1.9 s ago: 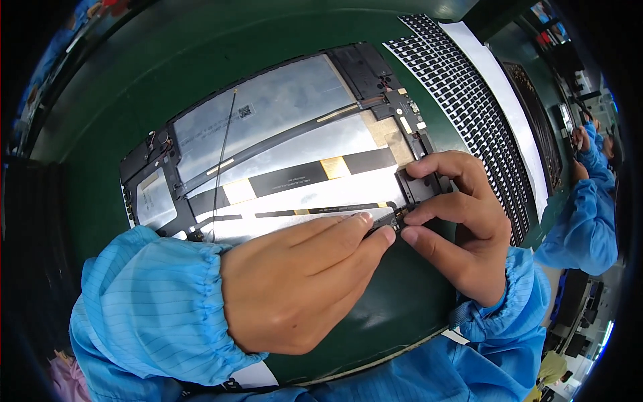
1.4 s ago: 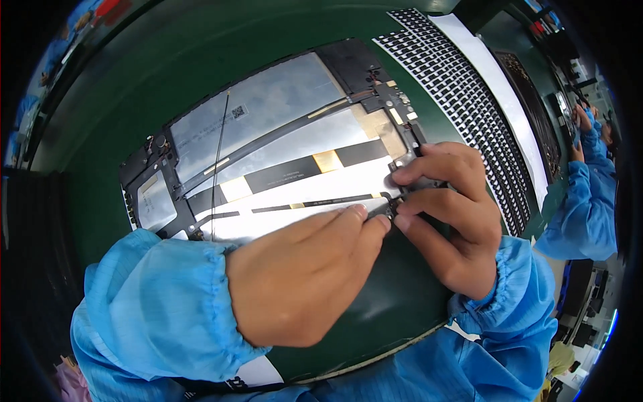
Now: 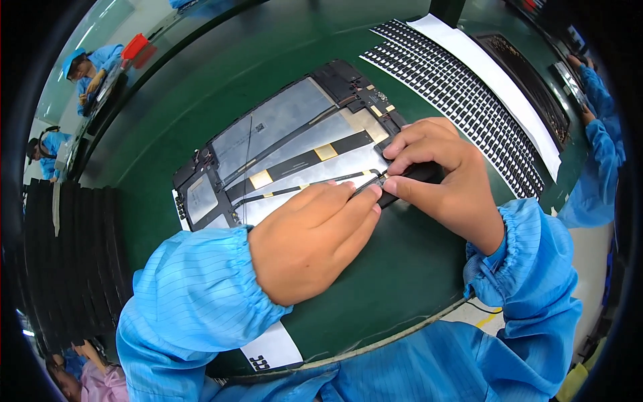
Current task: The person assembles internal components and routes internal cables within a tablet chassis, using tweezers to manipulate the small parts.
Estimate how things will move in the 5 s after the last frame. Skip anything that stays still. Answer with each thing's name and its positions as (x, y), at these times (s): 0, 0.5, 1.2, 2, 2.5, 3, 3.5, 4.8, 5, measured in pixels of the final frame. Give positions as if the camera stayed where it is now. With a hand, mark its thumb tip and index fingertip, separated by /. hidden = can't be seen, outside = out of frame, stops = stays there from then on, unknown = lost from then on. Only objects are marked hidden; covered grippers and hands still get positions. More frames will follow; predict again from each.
open tablet chassis on foam pad: (291, 153) (291, 149) (306, 162) (47, 202) (46, 234) (54, 229) (49, 225) (37, 222) (37, 222)
stack of black foam pads with tablets: (75, 261) (75, 261) (75, 261) (75, 261) (75, 261) (75, 261) (75, 261) (94, 247) (91, 248)
left hand: (332, 241)/(372, 206) (296, 250)/(333, 209) (250, 276)/(211, 226) unknown
right hand: (396, 181)/(401, 171) (400, 175)/(400, 165) (409, 127)/(410, 109) unknown

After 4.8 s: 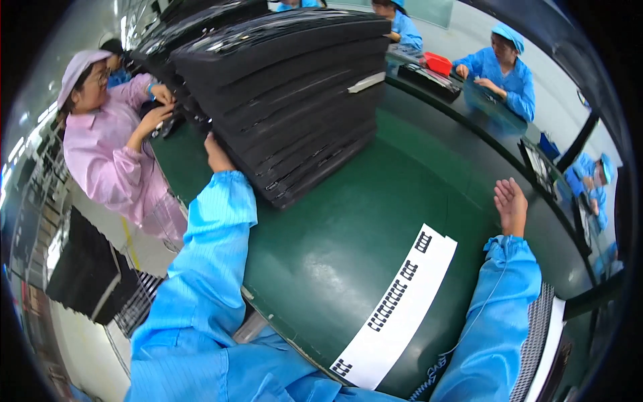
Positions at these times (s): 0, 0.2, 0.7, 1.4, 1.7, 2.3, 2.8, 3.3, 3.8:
open tablet chassis on foam pad: (281, 27) (281, 27) (301, 39) (287, 40) (280, 44) (283, 33) (283, 33) (283, 33) hidden
stack of black foam pads with tablets: (291, 116) (292, 113) (306, 120) (298, 118) (292, 116) (295, 100) stops
white backing strip with black stickers: (400, 307) (400, 307) (400, 307) (400, 307) (400, 307) (388, 295) (417, 284) (399, 277) (375, 264)
left hand: (206, 131)/(226, 127) (206, 136)/(225, 132) (226, 142)/(243, 132) (220, 140)/(229, 130) (221, 141)/(229, 131) (383, 295)/(405, 251) (413, 286)/(434, 253) (396, 269)/(413, 248) (368, 199)/(382, 186)
right hand: (510, 178)/(501, 180) (451, 114)/(435, 119) (390, 105)/(379, 105) (386, 103)/(375, 103) (378, 104)/(370, 108) (490, 176)/(495, 187) (520, 228)/(520, 231) (503, 217)/(502, 219) (478, 200)/(476, 201)

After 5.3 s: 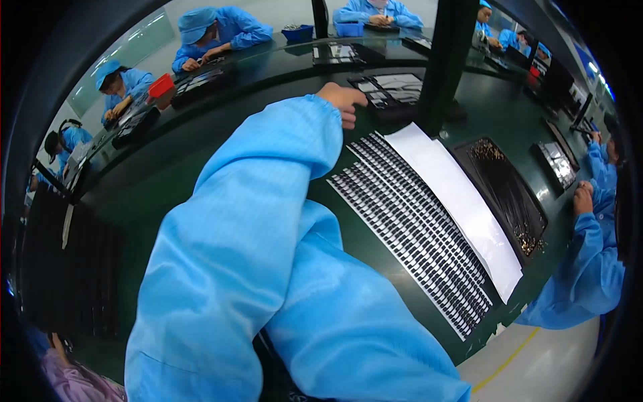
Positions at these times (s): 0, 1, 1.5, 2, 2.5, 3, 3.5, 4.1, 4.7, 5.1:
open tablet chassis: (390, 90) (396, 97) (373, 88) (315, 96) (317, 101) (296, 102) (300, 86) (273, 131) (287, 152) (216, 154)
black foam pad: (397, 115) (388, 112) (366, 97) (324, 130) (303, 150) (304, 154) (304, 154) (304, 154) (304, 184) (260, 196)
left hand: (369, 101)/(355, 101) (362, 126)/(348, 98) (321, 103)/(305, 78) (208, 140)/(204, 119) (237, 116)/(235, 107) (264, 108)/(245, 111) (254, 77)/(256, 81) (218, 138)/(222, 142) (239, 156)/(229, 155) (166, 170)/(161, 159)
right hand: (280, 153)/(292, 144) (260, 180)/(270, 169) (232, 180)/(241, 163) (180, 149)/(192, 144) (373, 101)/(381, 105) (345, 89)/(348, 95) (358, 94)/(367, 95) (352, 125)/(358, 129) (347, 140)/(365, 134) (346, 111)/(356, 106)

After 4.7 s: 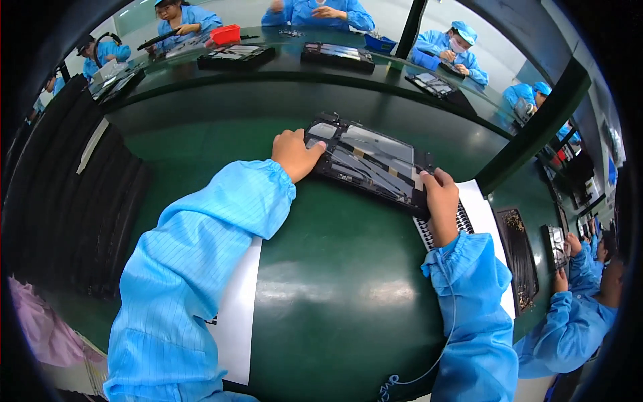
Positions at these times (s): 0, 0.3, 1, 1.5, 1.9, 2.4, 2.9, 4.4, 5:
open tablet chassis: (370, 161) (357, 148) (338, 282) (273, 291) (273, 291) (273, 291) (317, 292) (313, 292) (323, 289)
black foam pad: (362, 191) (354, 197) (277, 212) (316, 340) stops
white backing strip with black stickers: (237, 307) (237, 307) (236, 311) (239, 316) (244, 321) (232, 316) (225, 294) stops
left hand: (319, 144)/(302, 137) (289, 135)/(262, 116) (227, 365)/(227, 326) (221, 304)/(222, 269) (221, 309)/(221, 271) (209, 309)/(217, 281) (268, 357)/(283, 349) (275, 375)/(293, 365) (264, 360)/(278, 355)
right hand: (422, 172)/(431, 170) (467, 166)/(459, 157) (424, 293)/(427, 263) (295, 273)/(290, 256) (223, 232)/(233, 234) (420, 335)/(420, 329) (325, 370)/(328, 361) (326, 370)/(327, 357) (327, 367)/(325, 354)

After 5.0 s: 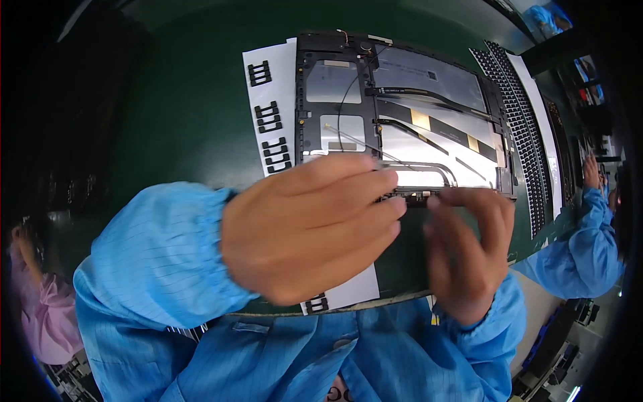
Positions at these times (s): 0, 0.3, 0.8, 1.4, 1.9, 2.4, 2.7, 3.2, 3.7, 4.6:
open tablet chassis: (402, 126) (402, 126) (402, 126) (402, 126) (414, 132) (417, 135) (426, 134) (426, 131) (433, 127) (440, 133)
white backing strip with black stickers: (279, 151) (316, 211) (320, 216) (117, 360) stops
left hand: (352, 232)/(377, 217) (283, 279)/(301, 256) (277, 272)/(299, 249) (295, 293)/(332, 278) (406, 240)/(427, 222) (448, 259)/(458, 238) (449, 245)/(457, 221) (445, 239)/(451, 219) (423, 238)/(462, 217) (310, 215)/(329, 92)
right hand: (432, 233)/(441, 209) (332, 310)/(337, 300) (312, 304)/(318, 299) (525, 234)/(523, 229) (492, 218)/(494, 214) (491, 217)/(494, 211) (489, 219)/(500, 208) (479, 222)/(492, 208) (486, 211)/(497, 199) (514, 183)/(520, 164)

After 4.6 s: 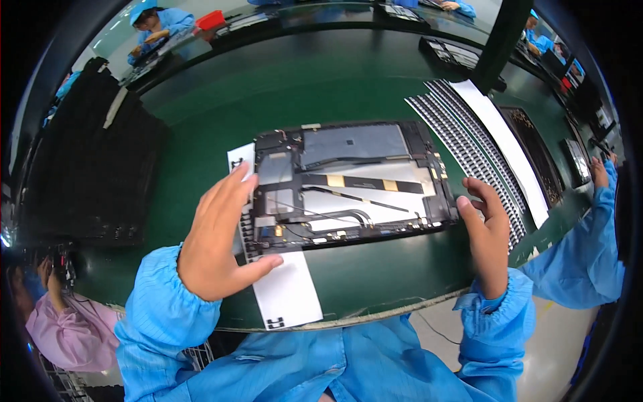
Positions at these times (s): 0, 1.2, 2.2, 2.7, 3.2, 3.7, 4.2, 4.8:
open tablet chassis: (350, 184) (167, 94) (52, 136) (52, 140) (41, 145) (35, 134) hidden hidden
black foam pad: (352, 243) (275, 203) (106, 101) (95, 139) (75, 153) hidden hidden hidden
open tablet chassis on foam pad: (452, 55) (452, 55) (452, 55) (452, 55) (452, 55) (452, 55) (391, 58) outside
white backing strip with black stickers: (276, 276) (276, 276) (276, 276) (276, 276) (276, 276) (258, 221) (275, 216) (275, 216)
left hand: (268, 259)/(254, 179) (173, 263)/(80, 200) unknown
right hand: (460, 202)/(468, 182) (461, 39)/(423, 21) (84, 38)/(89, 52) (81, 54)/(86, 58) (75, 60)/(85, 57) (376, 20)/(378, 27) (439, 58)/(450, 68) outside

